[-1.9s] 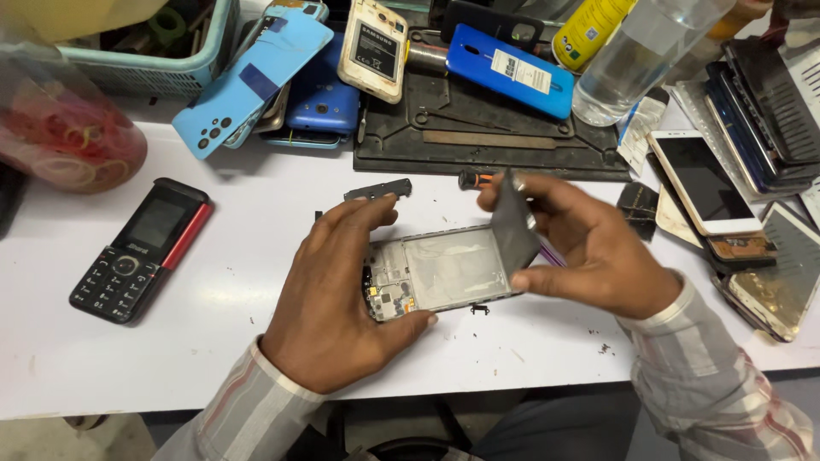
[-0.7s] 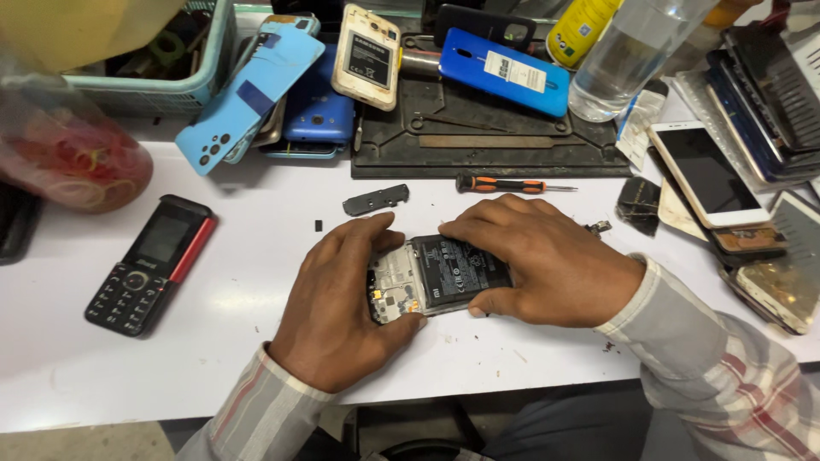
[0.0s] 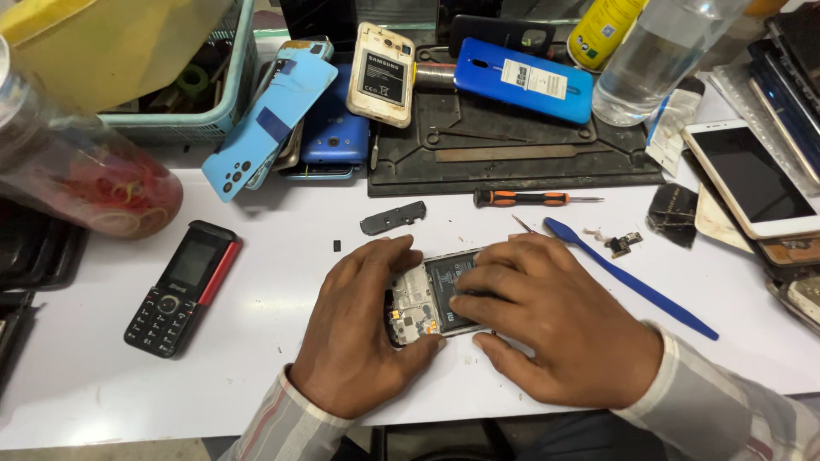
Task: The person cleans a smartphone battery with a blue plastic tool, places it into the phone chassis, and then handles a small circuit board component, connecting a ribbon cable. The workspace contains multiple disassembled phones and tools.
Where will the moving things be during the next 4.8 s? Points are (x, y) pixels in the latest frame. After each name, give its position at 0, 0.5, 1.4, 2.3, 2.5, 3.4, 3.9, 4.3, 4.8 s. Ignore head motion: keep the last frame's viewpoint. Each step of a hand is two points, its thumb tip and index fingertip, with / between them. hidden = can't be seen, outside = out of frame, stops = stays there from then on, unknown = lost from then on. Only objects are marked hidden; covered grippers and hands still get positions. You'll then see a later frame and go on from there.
black smartphone battery: (474, 288) (474, 284) (488, 270) (491, 274) (489, 273) (479, 289) stops
left hand: (431, 338)/(404, 239) (436, 331)/(410, 240) (460, 323)/(460, 288) (458, 329)/(451, 292) (457, 329)/(451, 292) (442, 354)/(438, 274) (442, 346)/(419, 260) (383, 292)/(357, 239) (387, 234)/(382, 211)
right hand: (483, 343)/(457, 303) (503, 340)/(467, 312) (525, 288)/(500, 272) (535, 290)/(522, 276) (534, 291)/(519, 275) (533, 314)/(510, 293) (567, 306)/(540, 278) (670, 329)/(661, 301) (667, 330)/(656, 319)

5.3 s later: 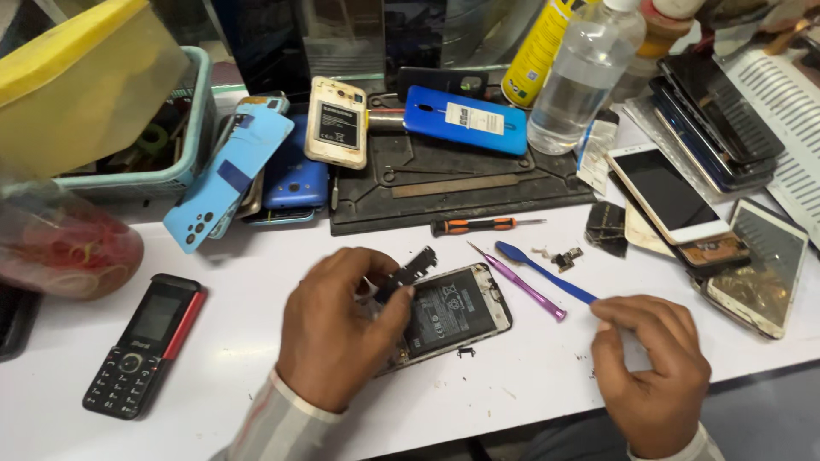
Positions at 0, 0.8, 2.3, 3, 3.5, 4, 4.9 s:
black plastic speaker cover: (406, 274) (342, 261) stops
small circuit board: (566, 259) (557, 262) (503, 360) (470, 288) (499, 258) (480, 255) (503, 290)
blue plastic brush: (564, 284) (564, 284) (564, 284) (564, 284) (564, 284) (565, 287) (637, 265)
purple precision screwdriver: (521, 284) (521, 284) (521, 284) (521, 284) (521, 284) (531, 281) (547, 254)
left hand: (403, 295)/(386, 279) (318, 275)/(308, 254) (493, 349)/(492, 352) (460, 295)/(460, 301) (488, 246)/(487, 254) (470, 246)/(470, 254) (481, 279)/(487, 283)
right hand: (605, 326)/(601, 309) (567, 275)/(560, 251) (526, 347)/(511, 350) (519, 458)/(528, 450) (552, 438)/(532, 406) (538, 301)/(545, 269) (511, 327)/(515, 265)

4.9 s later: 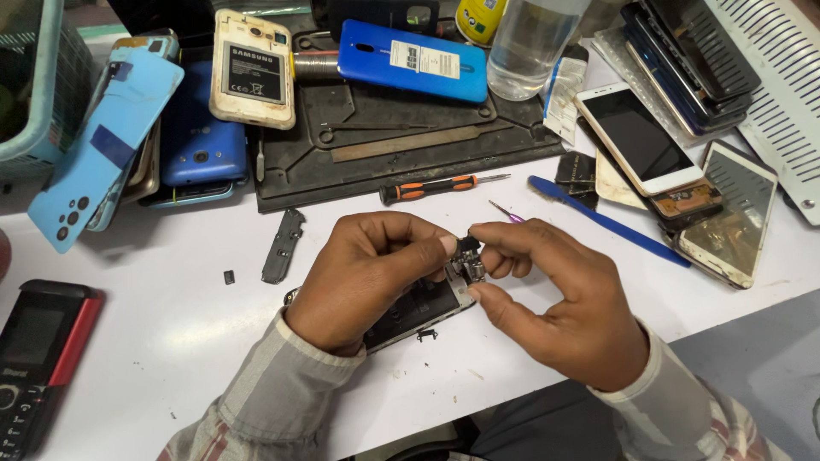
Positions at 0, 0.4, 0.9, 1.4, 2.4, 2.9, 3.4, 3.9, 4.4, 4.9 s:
small circuit board: (469, 257) (539, 217) (480, 242) (440, 227) (459, 234) (467, 258) (470, 267) stops
small black rubber port gasket: (427, 334) (427, 334) (427, 334) (427, 334) (515, 286) (496, 266) (482, 280) stops
purple precision screwdriver: (515, 218) (566, 211) stops
left hand: (444, 247)/(452, 251) (427, 253)/(418, 223) (425, 249)/(422, 222) (421, 214)/(427, 210) (437, 246)/(448, 210) (453, 267)/(472, 232) (460, 270)/(485, 241) (458, 278)/(483, 246) (463, 286)/(480, 245) (462, 283)/(476, 249)
right hand: (479, 297)/(480, 230) (541, 246)/(545, 205) (496, 267)/(493, 238) (450, 348)/(444, 333) (531, 283)/(519, 302) (514, 268)/(502, 286) (499, 284)/(494, 298) (491, 299)/(490, 306) (496, 292)/(495, 302) (492, 295)/(494, 299)

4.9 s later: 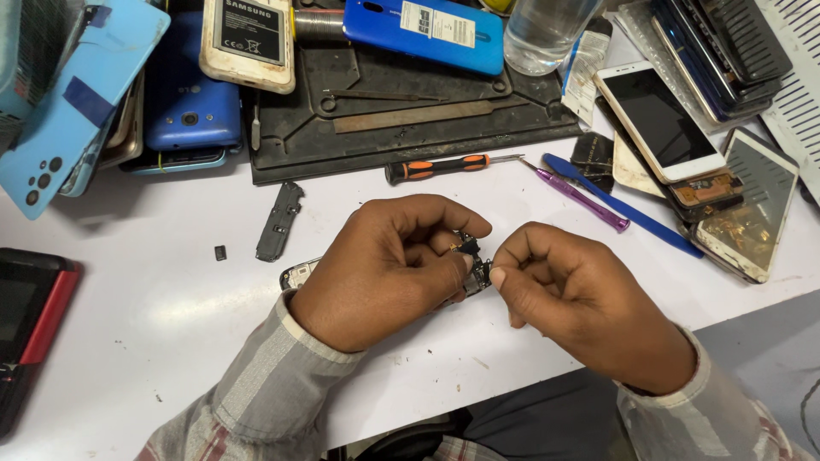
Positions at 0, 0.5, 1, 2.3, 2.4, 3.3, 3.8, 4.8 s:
small black rubber port gasket: (487, 270) (483, 275) (484, 277) (488, 280) (489, 281) (496, 257) (494, 251) (487, 264)
left hand: (467, 269)/(482, 234) (467, 272)/(484, 236) (471, 275)/(487, 236) (468, 277)/(489, 239) (469, 276)/(491, 241) (464, 275)/(471, 249) (467, 272)/(475, 250) (477, 274)/(477, 267)
right hand: (495, 282)/(497, 286) (496, 284)/(490, 285) (494, 279)/(486, 290) (512, 276)/(487, 285) (509, 276)/(490, 282) (518, 249)/(508, 258) (507, 255)/(503, 251) (503, 269)/(499, 264)

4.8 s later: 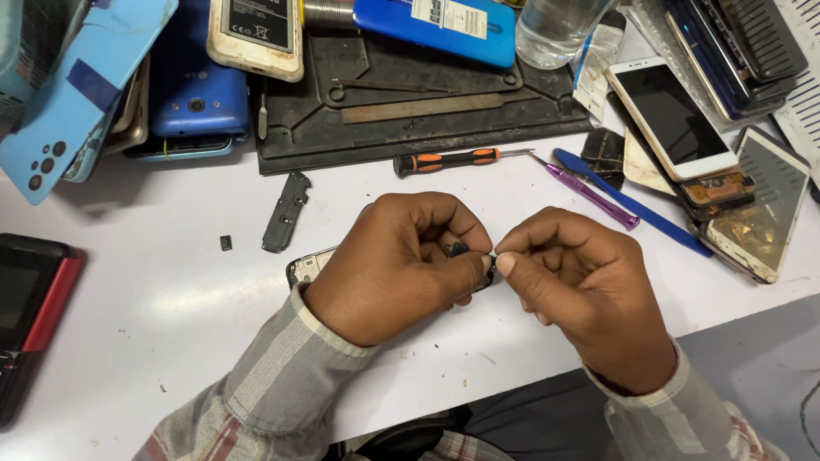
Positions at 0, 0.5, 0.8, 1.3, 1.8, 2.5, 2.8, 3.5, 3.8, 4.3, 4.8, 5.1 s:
small circuit board: (474, 256) (481, 248) (481, 249) (487, 251) (488, 257) (487, 261) (487, 263) stops
small black rubber port gasket: (493, 260) (502, 251) (496, 250) (504, 252) (500, 262) (499, 272) (498, 275) stops
left hand: (483, 269)/(483, 262) (477, 271)/(485, 242) (475, 272)/(483, 248) (475, 270)/(475, 238) (474, 272)/(480, 241) (477, 272)/(488, 235) stops
right hand: (509, 265)/(505, 260) (522, 256)/(520, 255) (509, 256)/(514, 256) (531, 253)/(518, 242) (515, 253)/(504, 259) (525, 262)/(505, 265) (521, 264)/(505, 268) (511, 272)/(501, 272) (511, 272)/(501, 273) (509, 275)/(502, 278) (526, 271)/(506, 273) (523, 276)/(505, 275)

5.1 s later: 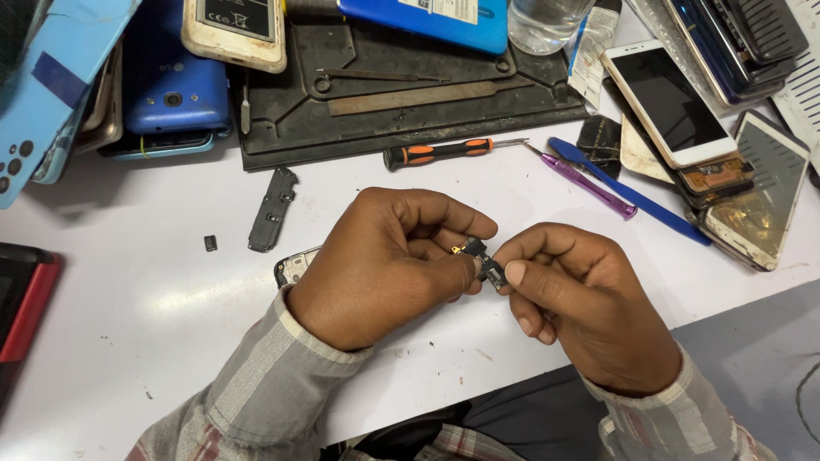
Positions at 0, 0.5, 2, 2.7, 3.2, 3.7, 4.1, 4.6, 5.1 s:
small black rubber port gasket: (496, 271) (498, 275) (505, 275) (544, 265) (525, 266) (521, 268) (518, 272) (520, 270) (526, 273)
right hand: (520, 268)/(502, 267) (527, 261)/(504, 266) (531, 257)/(507, 271) (556, 253)/(542, 278) (545, 268)/(531, 261) (537, 286)/(530, 258) (533, 287)/(528, 258) (526, 286)/(534, 230) (534, 284)/(540, 257)

